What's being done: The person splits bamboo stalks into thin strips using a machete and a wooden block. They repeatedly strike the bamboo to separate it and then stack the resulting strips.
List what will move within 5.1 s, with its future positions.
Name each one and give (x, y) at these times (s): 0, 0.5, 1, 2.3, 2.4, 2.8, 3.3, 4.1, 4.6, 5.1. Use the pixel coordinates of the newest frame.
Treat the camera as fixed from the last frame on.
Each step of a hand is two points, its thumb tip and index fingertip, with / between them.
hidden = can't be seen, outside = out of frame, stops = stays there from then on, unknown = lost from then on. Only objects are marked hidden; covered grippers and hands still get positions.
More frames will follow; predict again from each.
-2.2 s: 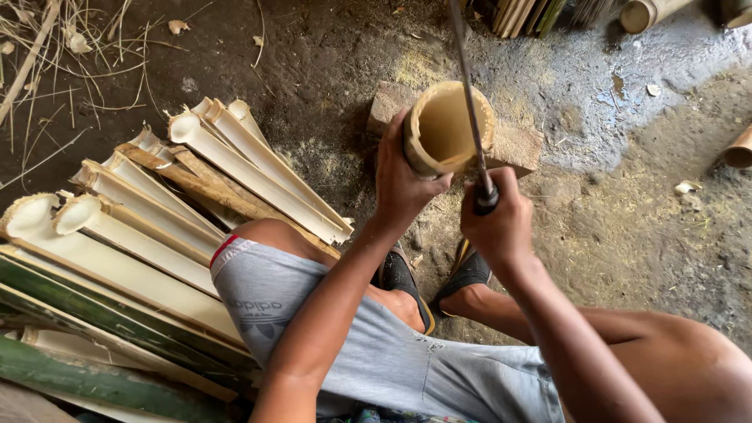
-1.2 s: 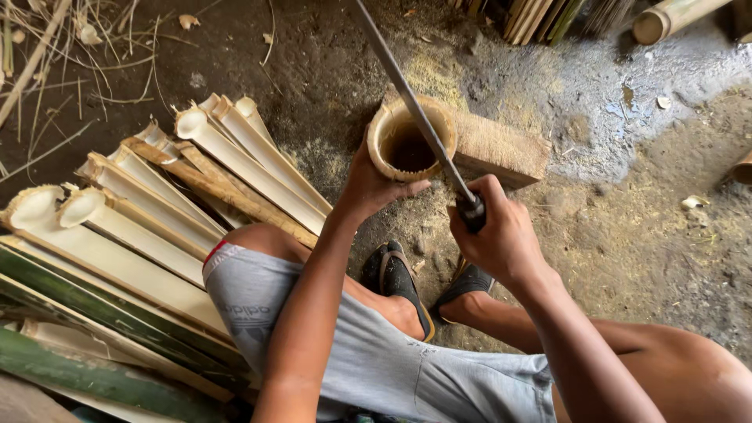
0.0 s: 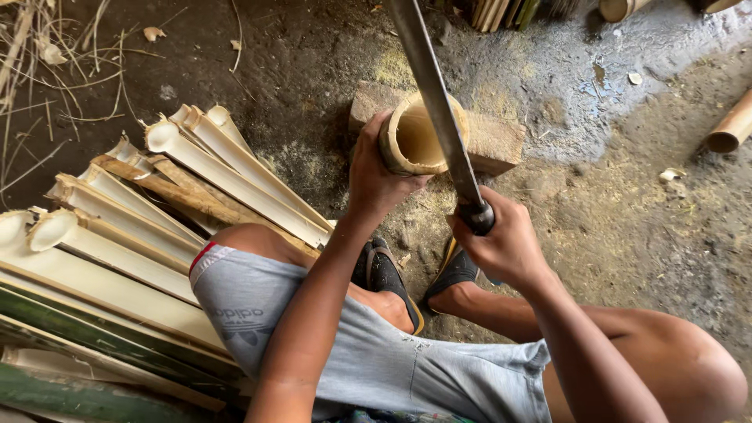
machete with dark handle: (441, 115) (427, 121) (377, 144) (442, 113) (444, 117) (425, 105) (393, 129) (394, 127) (440, 111) (460, 151)
bamboo stalk section: (421, 135) (390, 151) (396, 150) (422, 137) (425, 142) (417, 123) (394, 127) (401, 147) (409, 135) (348, 118)
left hand: (436, 175)/(384, 113) (400, 195)/(372, 116) (426, 191)/(376, 135) (437, 176)/(395, 120) (436, 181)/(387, 121) (424, 165)/(375, 112) (431, 163)/(375, 114) (419, 192)/(371, 124) (430, 176)/(379, 123) (396, 150)/(323, 120)
right hand: (455, 217)/(466, 216) (439, 216)/(453, 213) (421, 244)/(434, 238) (452, 210)/(461, 204) (445, 211)/(452, 206) (443, 175)/(455, 172) (417, 242)/(430, 235) (427, 222)/(439, 219) (428, 199)/(438, 195) (448, 203)/(462, 202)

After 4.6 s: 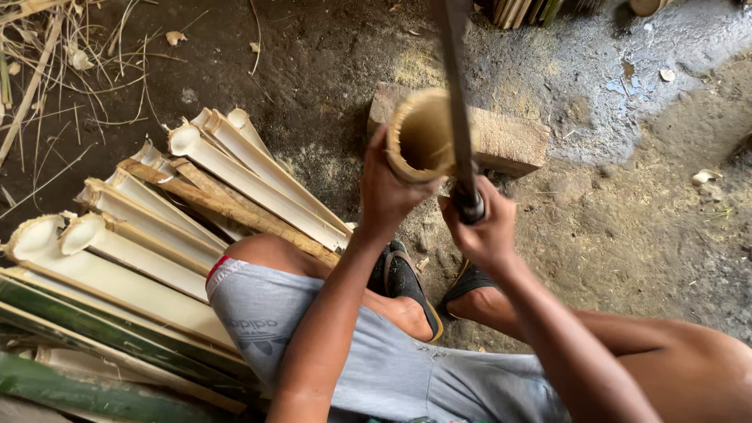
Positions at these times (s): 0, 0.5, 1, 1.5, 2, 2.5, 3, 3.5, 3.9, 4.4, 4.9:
machete with dark handle: (458, 112) (476, 147) (466, 165) stops
bamboo stalk section: (425, 135) (363, 118) (389, 105) (382, 117) (395, 115) (416, 135) (384, 129) (423, 97) (428, 101) (436, 99) (373, 106)
left hand: (446, 176)/(394, 123) (412, 151)/(338, 120) (420, 143)/(371, 91) (425, 61)/(407, 55) (434, 72)/(426, 72) (471, 96)/(466, 96) (411, 53)/(397, 64) (440, 95)/(423, 106) (453, 90)/(434, 111) (470, 75)/(444, 106) (333, 17)/(350, 43)
right hand: (444, 201)/(454, 196) (462, 201)/(477, 200) (403, 111)/(430, 96) (390, 88)/(390, 77) (422, 139)/(426, 134) (462, 174)/(472, 177) (464, 216)/(476, 207) (464, 188)/(454, 198) (471, 128)/(465, 123) (470, 85)/(445, 111) (466, 226)/(452, 240)

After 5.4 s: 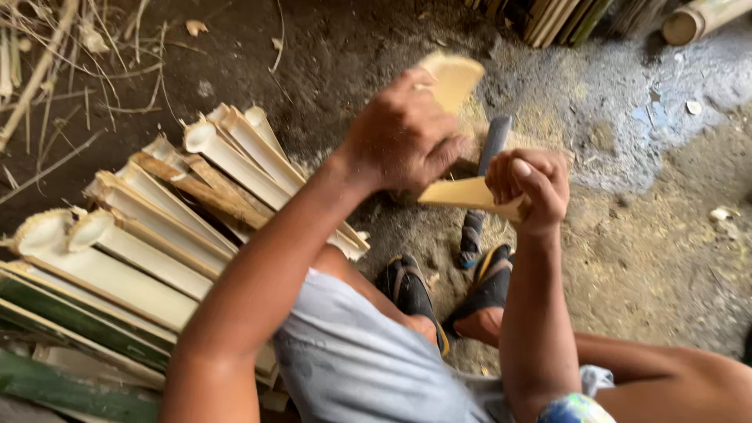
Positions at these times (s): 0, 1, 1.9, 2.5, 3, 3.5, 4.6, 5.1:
bamboo stalk section: (444, 123) (415, 122) (418, 130) (404, 136) (442, 161) (454, 166) (456, 135) (441, 137)
left hand: (464, 117)/(442, 126) (460, 118)/(423, 141) (423, 91)/(417, 128) (391, 15)/(400, 49) (442, 16)/(455, 32) (472, 104)/(445, 132) (424, 14)/(442, 77) outside/(418, 57)
right hand: (515, 175)/(513, 201) (501, 166)/(484, 190) (498, 117)/(479, 121) (482, 180)/(474, 192) (500, 137)/(493, 109) (493, 121)/(476, 143) (493, 111)/(490, 80) (447, 110)/(455, 110)

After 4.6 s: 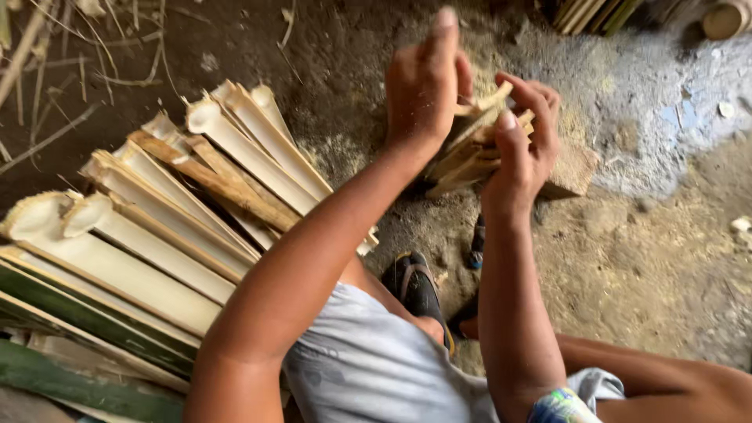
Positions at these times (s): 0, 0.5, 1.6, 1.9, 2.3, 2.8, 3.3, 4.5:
bamboo stalk section: (470, 143) (455, 145) (458, 155) (427, 153) (326, 135) (213, 184) (232, 209) (258, 184)
left hand: (442, 19)/(457, 83) (423, 1)/(432, 61) (440, 35)/(443, 82) (397, 52)/(406, 68) (309, 107)/(350, 119) (285, 205)/(241, 208) (290, 211)/(246, 198) (370, 134)/(352, 113)
right hand: (509, 120)/(506, 88) (462, 117)/(469, 118) (489, 121)/(481, 118) (460, 119)/(452, 119) (399, 182)/(388, 181) (321, 244)/(310, 212) (303, 258)/(292, 214) (396, 170)/(390, 135)

